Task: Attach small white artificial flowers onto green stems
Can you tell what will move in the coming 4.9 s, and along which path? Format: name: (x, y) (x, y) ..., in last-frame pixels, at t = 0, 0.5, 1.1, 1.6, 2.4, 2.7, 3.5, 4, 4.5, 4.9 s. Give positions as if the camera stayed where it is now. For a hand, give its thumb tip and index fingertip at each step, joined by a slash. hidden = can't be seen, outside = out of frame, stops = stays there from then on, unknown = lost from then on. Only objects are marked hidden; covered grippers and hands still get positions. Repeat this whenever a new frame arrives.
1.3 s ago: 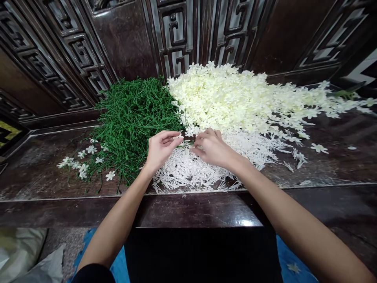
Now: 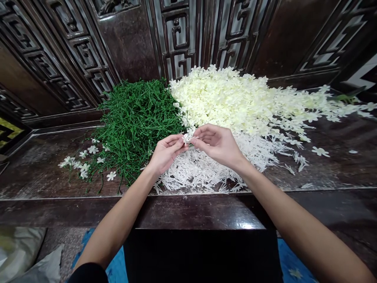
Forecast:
small white artificial flower: (186, 138) (188, 140) (188, 140) (189, 142) (190, 144) (190, 146) (204, 130) (198, 137) (191, 145) (192, 143)
right hand: (189, 142)/(191, 139) (193, 142)/(186, 141) (192, 141)/(184, 146) (189, 144)/(186, 144) (186, 148)/(186, 147) (185, 150)/(184, 145) (197, 132)/(201, 131) (192, 139)/(195, 138) (188, 147)/(186, 146) (188, 145)/(186, 142)

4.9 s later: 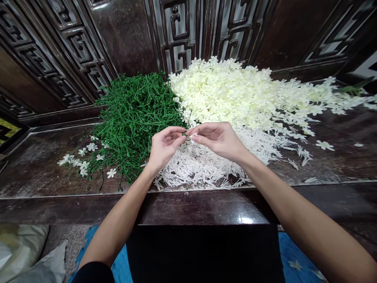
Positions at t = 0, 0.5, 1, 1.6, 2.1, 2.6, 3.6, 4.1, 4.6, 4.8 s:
small white artificial flower: (193, 138) (192, 140) (191, 147) hidden hidden hidden (197, 155) (196, 160) (196, 162) (202, 148)
green branched plastic stem: (184, 134) (184, 138) (185, 140) (190, 136) (188, 137) (186, 138) (193, 139) (191, 145) (188, 148) (192, 139)
left hand: (188, 139)/(186, 132) (181, 141)/(185, 136) (183, 139)/(188, 137) (182, 138)/(190, 136) (187, 140)/(191, 141) (191, 140)/(185, 147) (190, 144)/(194, 143) (191, 149)/(192, 155) (189, 131)/(173, 154) (171, 121)/(170, 146)
right hand: (189, 140)/(187, 137) (189, 144)/(185, 142) (187, 150)/(186, 150) (197, 136)/(186, 140) (197, 136)/(186, 141) (196, 136)/(187, 145) (194, 159)/(192, 157) (194, 166)/(194, 167) (193, 172)/(196, 173) (201, 153)/(201, 151)

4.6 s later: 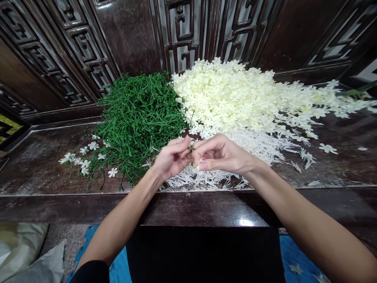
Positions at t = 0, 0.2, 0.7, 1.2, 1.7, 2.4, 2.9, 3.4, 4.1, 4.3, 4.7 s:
small white artificial flower: (200, 164) (206, 149) (200, 139) (197, 139) (201, 132) (199, 137) (197, 138) (196, 139) (194, 135) stops
green branched plastic stem: (191, 149) (196, 139) (187, 136) (188, 135) (193, 136) (192, 139) stops
left hand: (192, 132)/(176, 154) (175, 121)/(173, 147) (181, 126)/(181, 129) (180, 128)/(173, 128) (191, 137)/(190, 132) (192, 137)/(190, 139) (191, 139)/(193, 142) (189, 140)/(193, 140) (189, 140)/(191, 139) (188, 140)/(190, 138) (190, 141)/(193, 135)
right hand: (197, 173)/(200, 174) (206, 154)/(205, 152) (197, 141)/(196, 139) (193, 141)/(195, 137) (198, 134)/(199, 135) (196, 137)/(196, 141) (194, 140)/(193, 139) (199, 139)/(193, 147) (195, 138)/(190, 139) (195, 139)/(190, 137) (198, 138)/(191, 141)

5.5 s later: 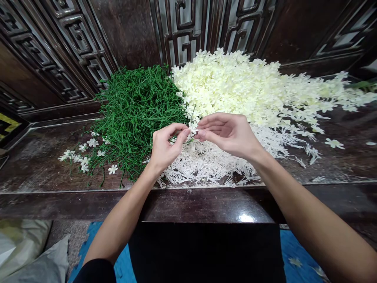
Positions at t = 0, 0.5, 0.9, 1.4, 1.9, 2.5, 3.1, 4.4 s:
small white artificial flower: (193, 130) (196, 134) (198, 134) (197, 137) (201, 131) (197, 132) (196, 132) (195, 135)
green branched plastic stem: (191, 138) (193, 140) (190, 142) (191, 145) (194, 136) (193, 139) (193, 140) (192, 144)
left hand: (189, 131)/(190, 133) (193, 134)/(194, 135) (193, 135)/(194, 139) (194, 138)/(194, 141) (191, 132)/(190, 130) (193, 132)/(192, 133) (191, 132)/(192, 135) (189, 137)/(195, 138)
right hand: (195, 138)/(195, 127) (196, 136)/(191, 139) (189, 142)/(184, 125) (192, 144)/(194, 140) (198, 131)/(195, 136) (197, 134)/(191, 140) (201, 133)/(192, 141) (191, 139)/(195, 146)

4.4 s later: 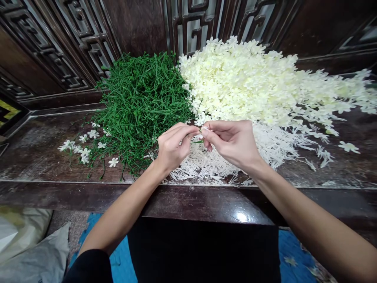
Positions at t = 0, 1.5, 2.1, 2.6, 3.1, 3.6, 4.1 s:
green branched plastic stem: (197, 140) (187, 138) stops
small white artificial flower: hidden (201, 120) (198, 123) (199, 126) (189, 119) stops
left hand: (196, 132)/(202, 134) (189, 120)/(187, 117) (189, 129)/(188, 133) (198, 129)/(201, 128) (189, 121)/(188, 117) stops
right hand: (198, 134)/(203, 142) (213, 126)/(213, 125) (199, 135)/(198, 138) (199, 131)/(198, 124) (196, 138)/(195, 142) (195, 137)/(189, 133) (206, 122)/(201, 124)

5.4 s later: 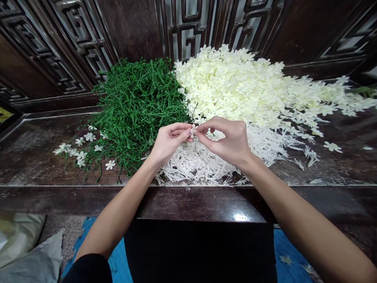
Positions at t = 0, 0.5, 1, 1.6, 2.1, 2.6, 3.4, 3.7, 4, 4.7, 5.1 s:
green branched plastic stem: hidden hidden hidden hidden hidden hidden hidden (185, 140) (189, 132) (193, 134) (194, 135)
small white artificial flower: (193, 130) (196, 131) (195, 129) (195, 129) (196, 130) (196, 129) stops
left hand: (194, 131)/(194, 128) (198, 133)/(197, 129) (199, 132)/(194, 129) (199, 132)/(190, 132) (199, 132)/(191, 134) (198, 131)/(191, 134) (195, 133)/(191, 136) (183, 143)/(185, 142) (187, 131)/(190, 133) (191, 133)/(192, 134) (191, 133)/(194, 134)
right hand: (197, 132)/(192, 136) (199, 133)/(197, 141) (195, 133)/(197, 134) (189, 140)/(194, 132) (189, 141)/(190, 125) (193, 137)/(193, 119) (193, 137)/(194, 134) (197, 132)/(198, 131) (198, 132)/(196, 129) (196, 133)/(192, 128) (198, 133)/(193, 137)

